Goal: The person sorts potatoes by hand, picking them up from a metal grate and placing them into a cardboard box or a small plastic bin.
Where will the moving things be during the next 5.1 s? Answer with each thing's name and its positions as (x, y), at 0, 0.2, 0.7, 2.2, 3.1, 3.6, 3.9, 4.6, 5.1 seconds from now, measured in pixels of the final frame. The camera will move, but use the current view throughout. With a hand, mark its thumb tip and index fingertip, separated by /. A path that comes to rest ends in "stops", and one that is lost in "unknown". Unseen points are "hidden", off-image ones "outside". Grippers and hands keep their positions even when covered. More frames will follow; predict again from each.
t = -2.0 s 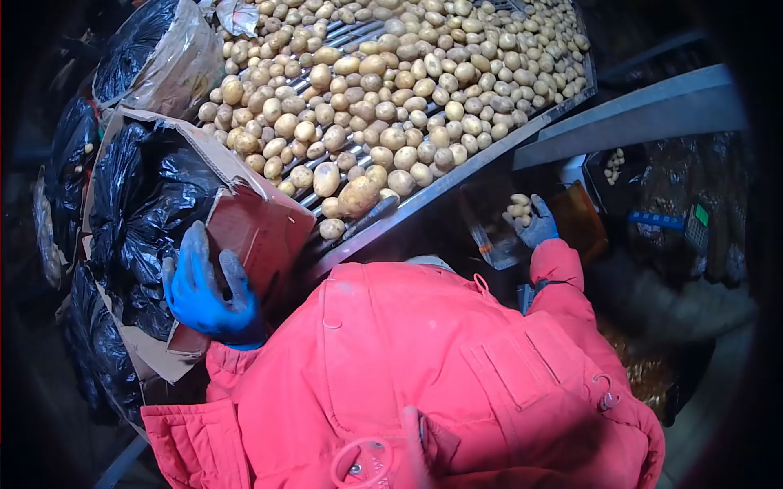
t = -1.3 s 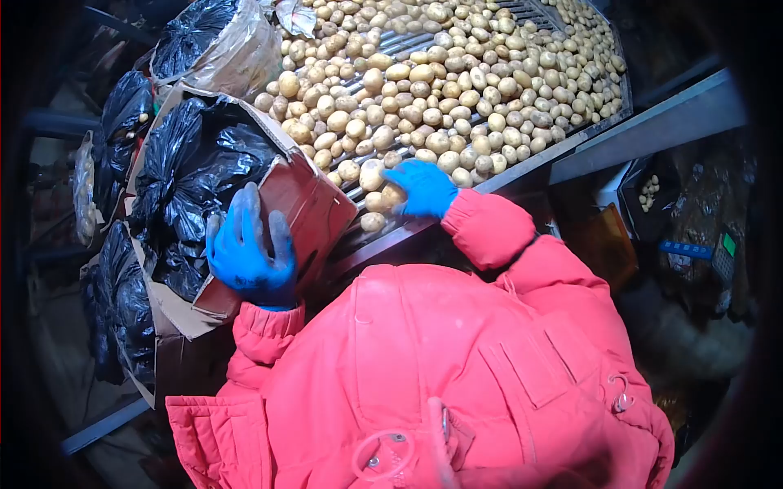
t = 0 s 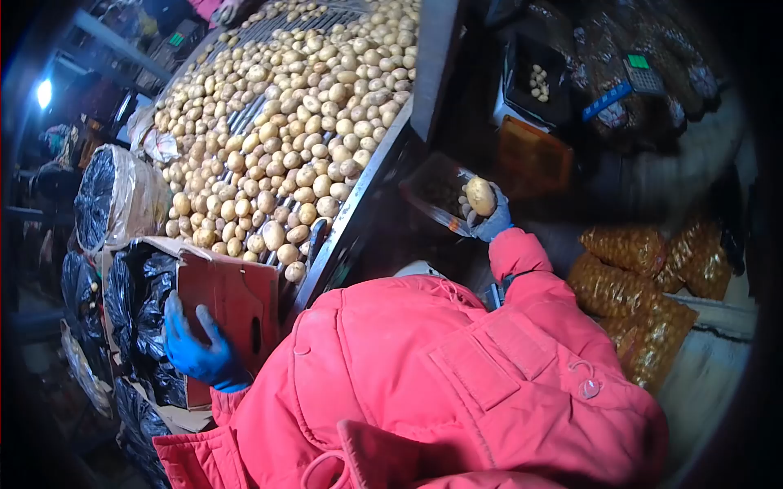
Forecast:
large oval potato: (480, 196) (490, 205) (534, 321) hidden hidden hidden hidden hidden hidden
large round potato: (273, 235) (273, 235) (273, 235) (267, 204) hidden hidden hidden hidden hidden
handful of yellow potatoes: hidden hidden hidden hidden hidden hidden hidden (308, 141) (354, 141)
left hand: (195, 310)/(172, 295) (195, 306)/(172, 288) (304, 237)/(301, 209) (179, 322)/(164, 313) (180, 298)/(179, 299) (181, 298)/(178, 301) (176, 298)/(171, 296) stops
right hand: (493, 183)/(468, 187) (506, 194)/(480, 198) (542, 321)/(534, 314) (263, 202)/(257, 201) (488, 147)/(477, 149) (313, 198)/(308, 181) (323, 132)/(324, 122) (297, 142)/(292, 147) (320, 201)/(316, 193)

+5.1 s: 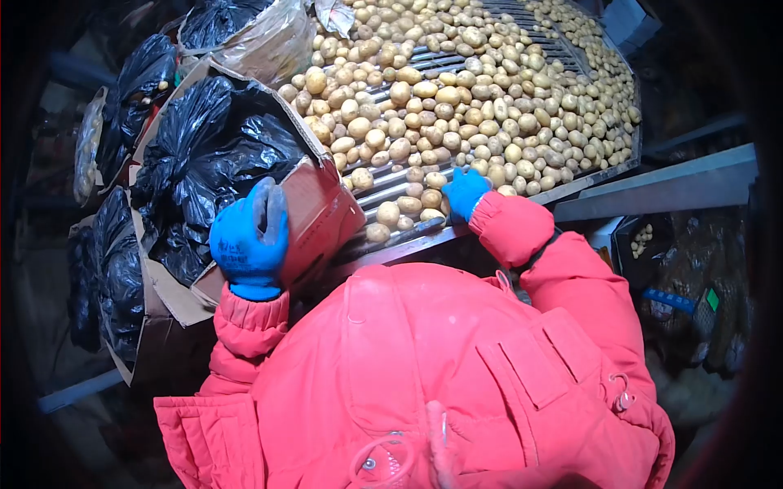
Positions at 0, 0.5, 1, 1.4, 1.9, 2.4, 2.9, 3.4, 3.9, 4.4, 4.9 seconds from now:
handful of yellow potatoes: (524, 187) (548, 221) (567, 250) hidden hidden hidden hidden hidden hidden hidden hidden
handful of yellow potatoes: hidden hidden hidden hidden hidden (435, 203) (447, 196) (509, 203) (534, 247) hidden hidden
right hand: (448, 196)/(448, 185) (454, 211)/(453, 190) (590, 247)/(570, 233) (611, 291)/(606, 279) (444, 211)/(438, 182) (436, 231)/(424, 194) (443, 210)/(437, 182) (522, 192)/(504, 174) (561, 237)/(533, 225) (604, 294)/(599, 284) (495, 185)/(506, 169)

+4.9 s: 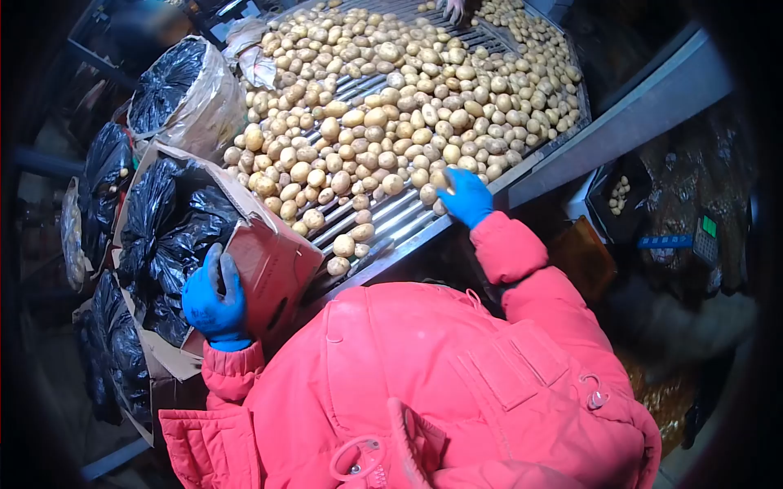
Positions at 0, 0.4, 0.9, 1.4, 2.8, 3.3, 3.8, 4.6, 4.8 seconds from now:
handful of yellow potatoes: (439, 182) (419, 196) (400, 202) (385, 211) hidden hidden hidden hidden hidden
left hand: (226, 257)/(218, 246) (224, 257)/(215, 247) (223, 254)/(216, 244) (223, 256)/(216, 247) (229, 261)/(219, 248) (188, 320)/(156, 261) unknown
right hand: (437, 191)/(445, 172) (413, 202)/(418, 174) (402, 206)/(394, 184) (390, 213)/(378, 197) (593, 255)/(588, 249) (465, 232)/(459, 232) (417, 219)/(412, 213) (414, 220)/(407, 213) (408, 217)/(401, 210)

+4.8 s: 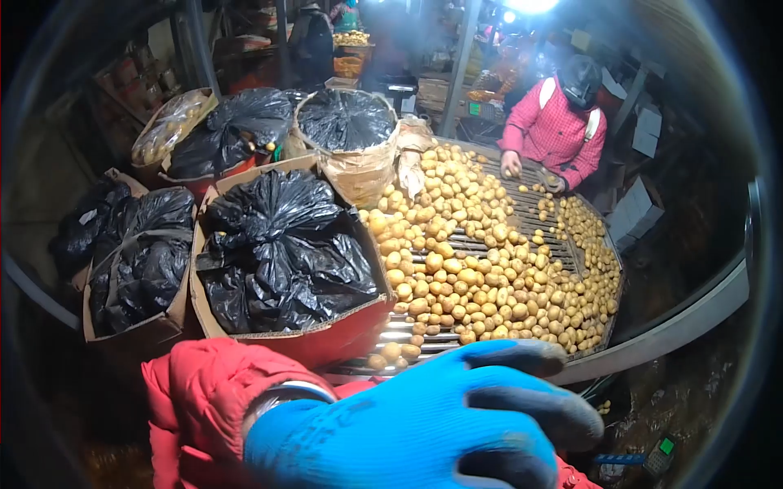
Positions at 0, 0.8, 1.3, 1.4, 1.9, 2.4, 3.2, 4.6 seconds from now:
left hand: outside (343, 307)/(350, 287) (320, 291)/(316, 275) stops
right hand: (458, 359)/(454, 351) (470, 304)/(477, 292) (450, 293)/(453, 284) (447, 302)/(449, 291) (463, 267)/(457, 257) (471, 253)/(470, 244) (439, 241)/(433, 235) (451, 238)/(439, 228)

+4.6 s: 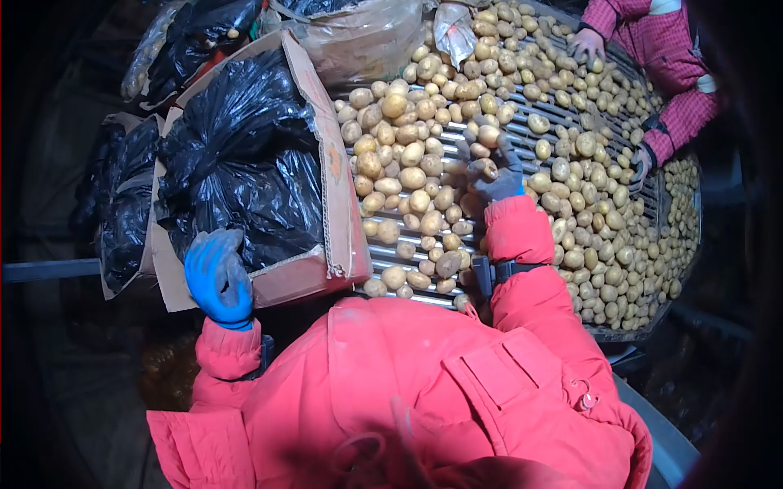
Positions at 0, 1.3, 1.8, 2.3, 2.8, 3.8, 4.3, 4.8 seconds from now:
left hand: (236, 255)/(235, 237) (245, 264)/(252, 250) (245, 264)/(248, 249) (245, 267)/(246, 247) (246, 271)/(239, 252) (246, 269)/(241, 252) (245, 269)/(240, 250) (239, 266)/(242, 243)
right hand: (494, 140)/(481, 119) (527, 368)/(521, 362) (485, 271)/(496, 250) (549, 242)/(562, 222) (586, 197)/(604, 181) (623, 192)/(641, 183) (629, 199)/(645, 191) (594, 168)/(600, 153)

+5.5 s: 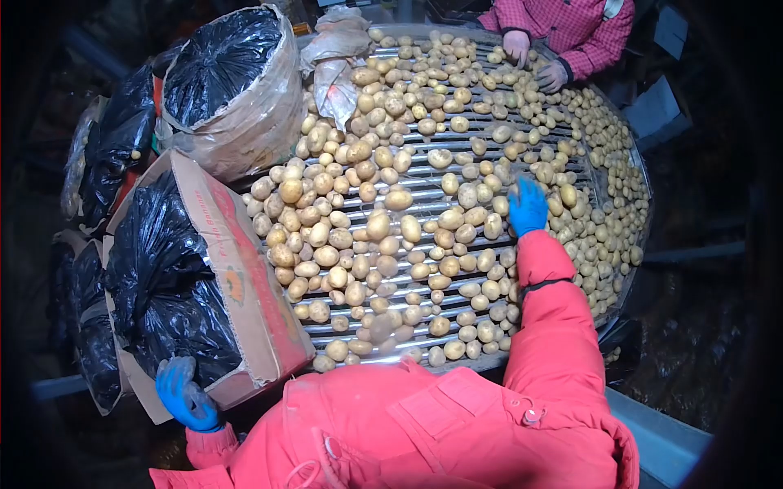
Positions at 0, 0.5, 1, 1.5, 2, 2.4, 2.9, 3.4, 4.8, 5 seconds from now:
small yellow potato: hidden hidden hidden (471, 191) (488, 203) (524, 229) (507, 399) (469, 391) hidden hidden
left hand: (193, 386)/(189, 365) (193, 381)/(188, 362) (193, 379)/(188, 361) (194, 381)/(187, 361) (192, 380)/(188, 362) (194, 384)/(188, 365) (196, 393)/(194, 377) (201, 397)/(198, 382) (202, 384)/(197, 373) (203, 386)/(197, 375)
right hand: (512, 193)/(518, 175) (480, 182)/(487, 170) (464, 187)/(480, 177) (465, 178)/(465, 176) (494, 181)/(476, 164) (510, 218)/(517, 192) (513, 376)/(499, 363) (479, 388)/(483, 381) (323, 328)/(312, 304) (324, 318)/(313, 287)

